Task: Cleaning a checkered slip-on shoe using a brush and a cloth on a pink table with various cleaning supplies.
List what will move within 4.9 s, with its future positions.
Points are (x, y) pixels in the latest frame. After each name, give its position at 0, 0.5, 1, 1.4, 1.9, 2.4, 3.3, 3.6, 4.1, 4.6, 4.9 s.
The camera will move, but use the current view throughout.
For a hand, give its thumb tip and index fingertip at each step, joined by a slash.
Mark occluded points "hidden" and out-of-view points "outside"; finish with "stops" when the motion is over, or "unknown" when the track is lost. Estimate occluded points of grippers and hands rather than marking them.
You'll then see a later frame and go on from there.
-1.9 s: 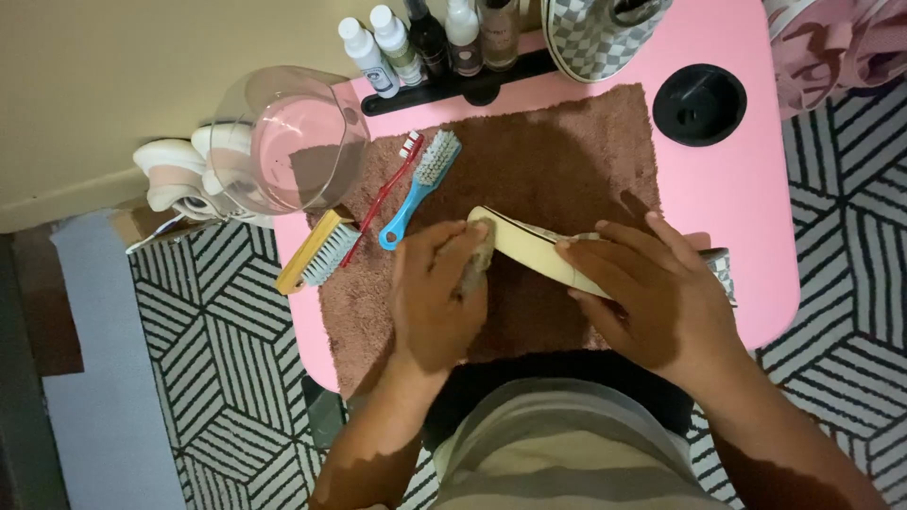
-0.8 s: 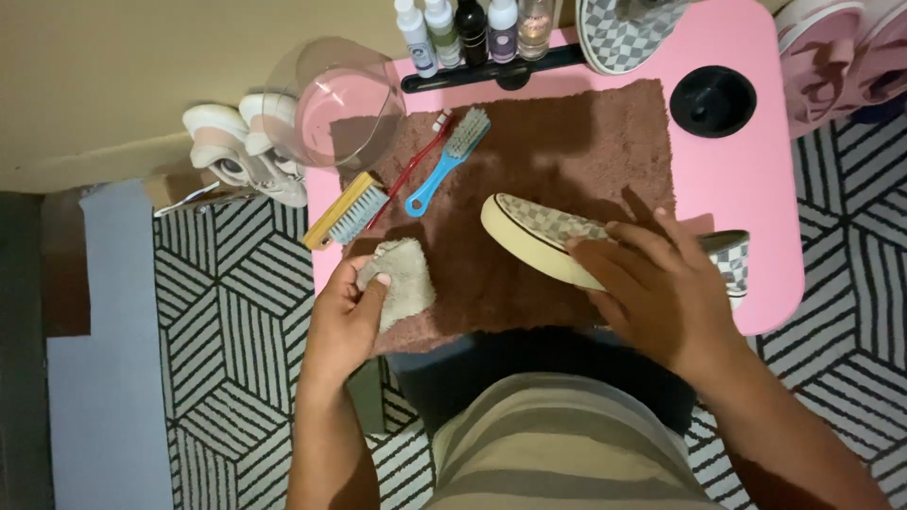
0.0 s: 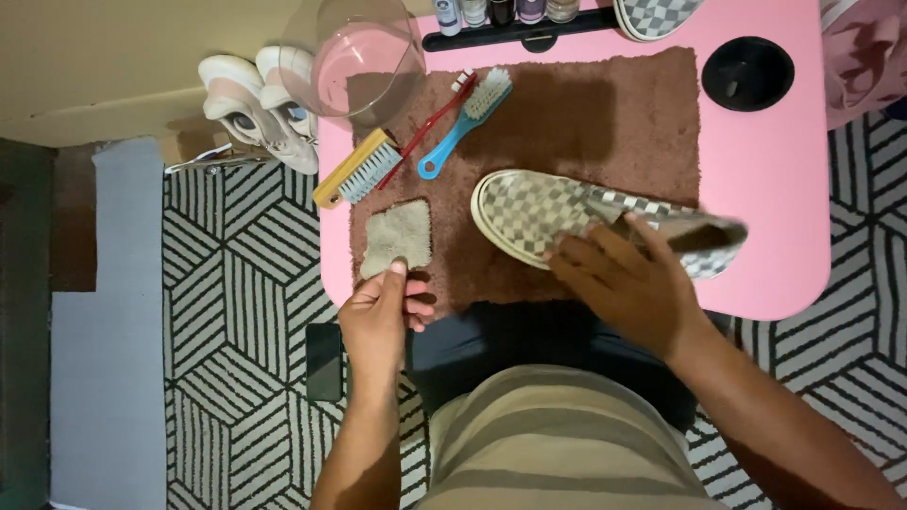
checkered slip-on shoe: (602, 224) (606, 232) (605, 235) (625, 197) (548, 189) (547, 179) (547, 179) (547, 179) (547, 190) (548, 184) (549, 182)
small grey cleaning cloth: (398, 237) (390, 248) (387, 287) (403, 294) (428, 300) (467, 260) (471, 285) (447, 278) (495, 215) (548, 272) (564, 222)
left hand: (399, 267)/(413, 279) (380, 276)/(385, 282) (349, 282)/(359, 266) (410, 297)/(397, 273) (419, 298)/(429, 258) (465, 275)/(465, 262) (402, 288)/(455, 245) (460, 275)/(453, 257) (483, 250)/(486, 222) (532, 283)/(553, 272) (537, 239)/(559, 216)
right hand: (571, 261)/(555, 253) (583, 267)/(614, 246) (581, 239)/(606, 229) (615, 228)/(628, 206) (547, 188)/(545, 174) (506, 262)/(478, 202) (495, 310)/(502, 294) (503, 292)/(502, 255) (531, 187)/(543, 175) (526, 184)/(534, 183) (524, 186)/(532, 183)

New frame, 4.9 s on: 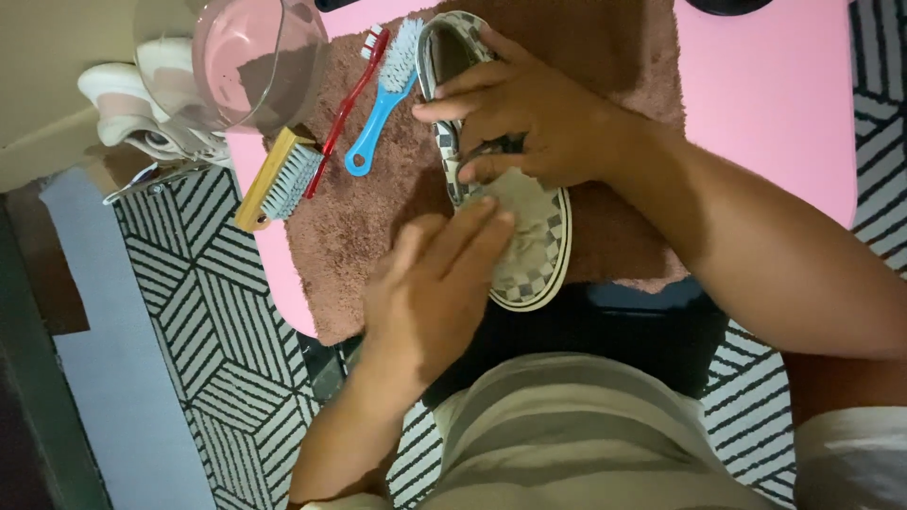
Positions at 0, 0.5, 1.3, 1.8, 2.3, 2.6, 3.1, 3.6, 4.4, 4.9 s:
small grey cleaning cloth: (513, 220) (553, 243) (519, 270) (449, 180) (429, 209) (457, 168) (383, 128) (457, 163) (426, 159) (455, 184)
left hand: (485, 244)/(505, 214) (513, 270)/(547, 243) (472, 292)/(525, 279) (413, 221)/(429, 176) (413, 224)/(421, 195) (436, 211)/(448, 167) (375, 146)/(389, 114) (441, 212)/(454, 150) (410, 167)/(426, 130) (428, 220)/(445, 168)
right hand: (461, 177)/(474, 166) (460, 175)/(471, 164) (464, 168)/(471, 156) (489, 165)/(509, 165) (490, 168)/(503, 150) (492, 158)/(469, 120) (473, 84)/(439, 49) (486, 70)/(448, 42) stops

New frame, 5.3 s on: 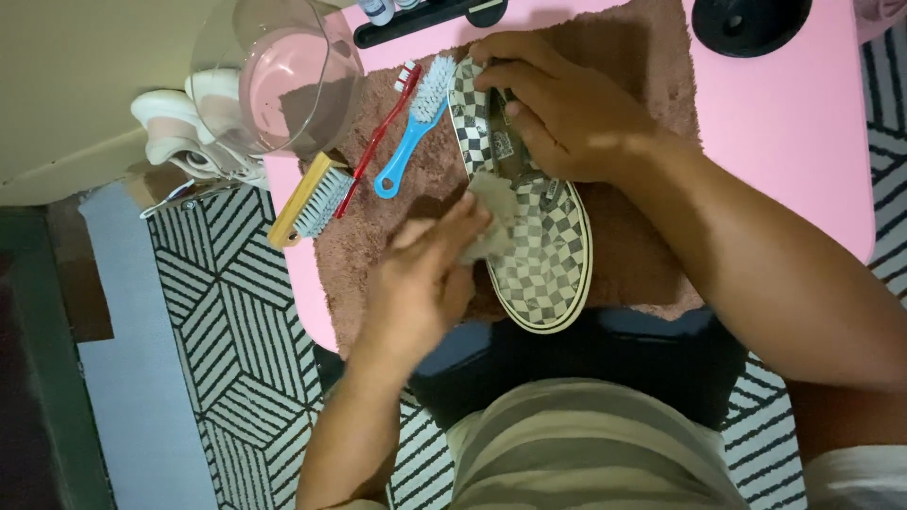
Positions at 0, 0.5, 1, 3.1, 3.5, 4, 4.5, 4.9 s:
checkered slip-on shoe: (522, 190) (524, 193) (513, 206) (542, 198) (540, 199) (541, 199) (542, 201) (564, 225)
small grey cleaning cloth: (486, 218) (515, 375) (438, 383) (535, 264) (544, 244) (584, 268) (563, 294) (396, 236)
left hand: (457, 253)/(482, 217) (482, 387)/(513, 354) (428, 377)/(454, 342) (508, 294)/(523, 261) (533, 265)/(545, 249) (566, 295)/(587, 272) (511, 330)/(542, 290) (386, 261)/(380, 221)
right hand: (516, 105)/(480, 80) (516, 141)/(505, 123) (515, 239)/(501, 188) (518, 182)/(532, 169) (518, 181)/(527, 165) (518, 182)/(528, 169) (520, 185)/(530, 171) (537, 213)/(544, 204)

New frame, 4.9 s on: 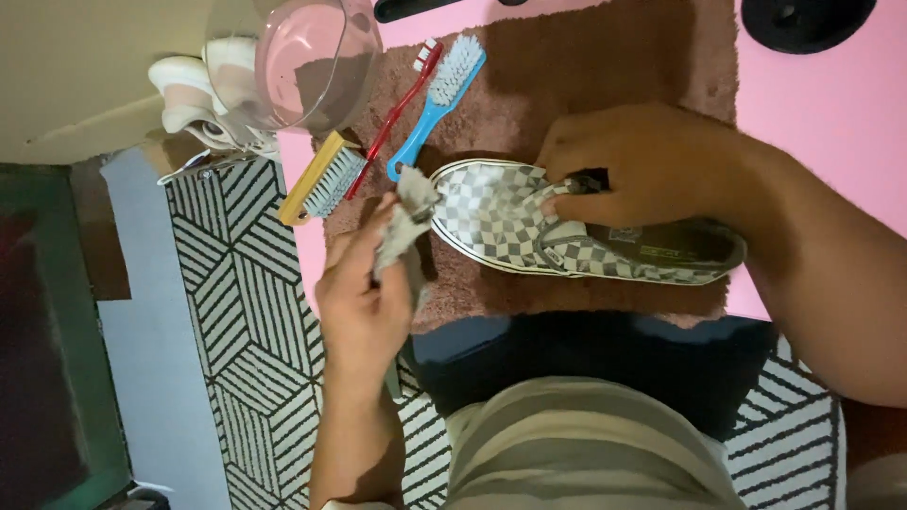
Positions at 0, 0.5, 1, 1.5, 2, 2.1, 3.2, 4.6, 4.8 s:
checkered slip-on shoe: (581, 227) (575, 224) (570, 232) (576, 221) (561, 203) (564, 200) (563, 191) (577, 180) (583, 184)
small grey cleaning cloth: (405, 227) (527, 283) (449, 340) (402, 313) (378, 238) (389, 225) (481, 217) (486, 203) (512, 214)
left hand: (393, 251)/(389, 210) (520, 333)/(516, 303) (438, 342)/(444, 318) (379, 300)/(385, 265) (382, 267)/(386, 252) (394, 259)/(398, 244) (453, 258)/(477, 223) (450, 248)/(475, 205) (486, 242)/(520, 216)
right hand: (553, 212)/(561, 202) (550, 205)/(555, 196) (553, 237)/(552, 183) (514, 284)/(478, 202) (519, 261)/(479, 198) (519, 257)/(479, 195) (527, 246)/(498, 172) (554, 220)/(563, 172) (563, 236)/(577, 179)

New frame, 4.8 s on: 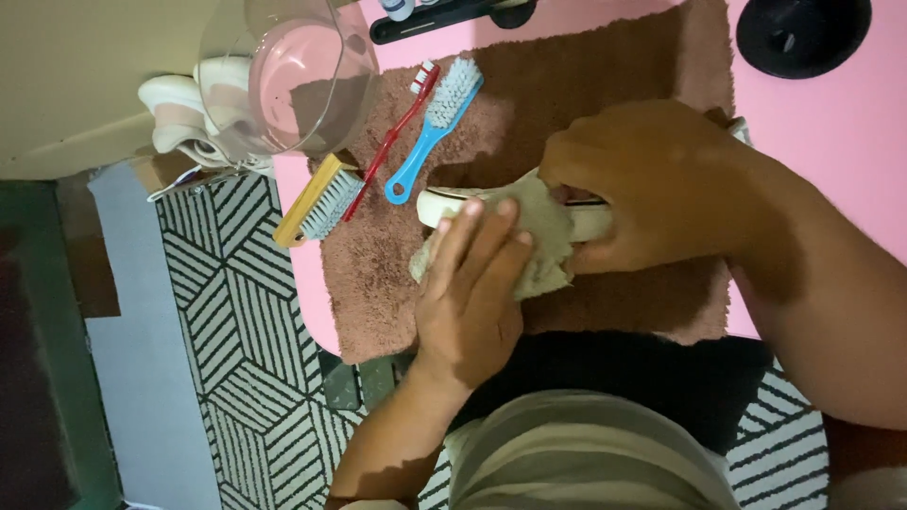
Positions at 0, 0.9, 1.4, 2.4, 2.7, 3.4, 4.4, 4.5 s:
checkered slip-on shoe: (584, 208) (580, 205) (580, 206) (548, 230) (559, 219) (564, 216) (526, 249) (536, 249)
small grey cleaning cloth: (513, 238) (441, 219) (480, 225) (407, 231) (412, 221) (514, 237) (410, 306) (405, 307)
left hand: (487, 266)/(521, 240) (436, 258)/(440, 224) (445, 266)/(470, 230) (389, 269)/(388, 229) (395, 262)/(398, 217) (527, 261)/(543, 243) (387, 296)/(390, 261) (381, 297)/(387, 260)
right hand: (564, 260)/(577, 203) (566, 248)/(588, 211) (566, 246)/(576, 210) (507, 265)/(498, 214) (585, 271)/(617, 235) (598, 271)/(628, 221) (487, 276)/(442, 265) (495, 266)/(445, 244)

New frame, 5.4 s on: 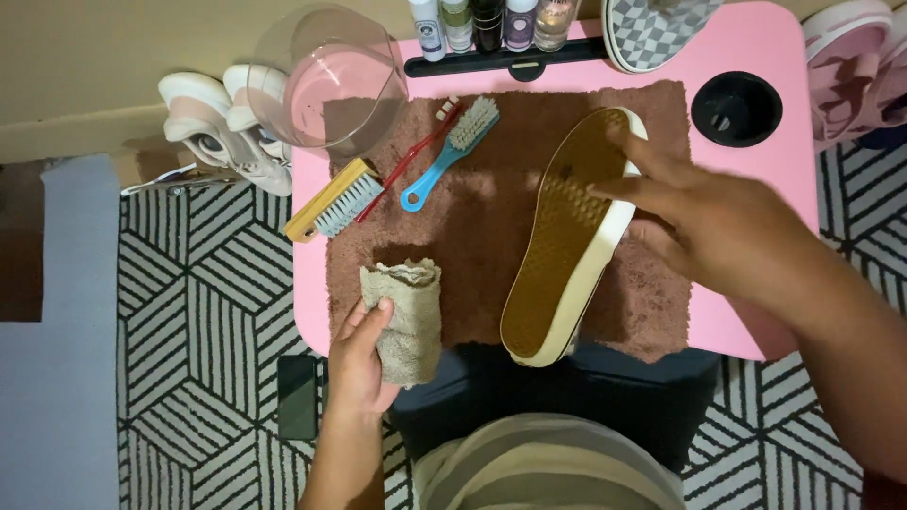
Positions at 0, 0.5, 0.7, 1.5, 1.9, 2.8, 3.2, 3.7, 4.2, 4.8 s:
checkered slip-on shoe: (574, 237) (537, 253) (515, 258) (501, 275) stops
small grey cleaning cloth: (402, 320) (366, 326) (334, 311) (464, 273) (477, 282) (471, 279) (394, 239) (397, 235) (519, 293) (401, 248)
left hand: (387, 306)/(385, 281) (341, 316)/(352, 276) (319, 313)/(311, 285) (452, 306)/(470, 273) (447, 306)/(477, 278) (447, 307)/(480, 282) (384, 268)/(394, 267) (391, 262)/(397, 243) (501, 323)/(534, 294) (390, 276)/(398, 268)
right hand: (648, 233)/(598, 191) (603, 267)/(605, 215) (568, 281)/(580, 234) (544, 314)/(541, 248) (549, 318)/(546, 250) (547, 315)/(547, 249) (548, 312)/(547, 249) (550, 308)/(545, 248) (568, 307)/(548, 257) (549, 315)/(547, 252)

